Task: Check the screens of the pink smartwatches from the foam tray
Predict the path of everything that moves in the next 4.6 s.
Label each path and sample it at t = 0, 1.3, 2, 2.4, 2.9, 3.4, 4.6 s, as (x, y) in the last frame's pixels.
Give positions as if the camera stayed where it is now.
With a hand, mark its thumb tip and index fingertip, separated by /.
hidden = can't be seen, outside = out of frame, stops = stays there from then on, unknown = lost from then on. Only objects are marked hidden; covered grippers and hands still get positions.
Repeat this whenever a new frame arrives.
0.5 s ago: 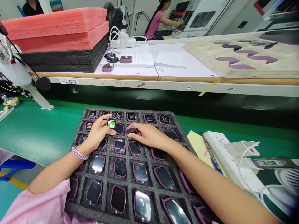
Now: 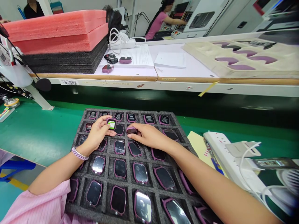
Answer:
left hand: (110, 124)/(111, 117) (109, 125)/(110, 117) (107, 121)/(110, 116) (107, 121)/(110, 117) (108, 122)/(110, 117) (110, 122)/(110, 119) (123, 133)/(114, 127)

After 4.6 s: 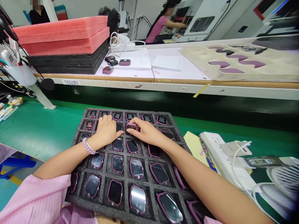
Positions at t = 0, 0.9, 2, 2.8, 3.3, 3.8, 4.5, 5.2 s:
pink smartwatch: (131, 126) (126, 125) (126, 129) (126, 128) (126, 129) (126, 128) (127, 125) (129, 125)
pink smartwatch: (119, 127) hidden (111, 125) (112, 126) (112, 126) (112, 125) (112, 123) (116, 125)
right hand: (128, 130)/(130, 127) (127, 127)/(122, 118) (129, 131)/(120, 121) (130, 131)/(120, 121) (130, 131)/(120, 121) (131, 131)/(121, 121) (132, 124)/(123, 117) (129, 127)/(125, 119)

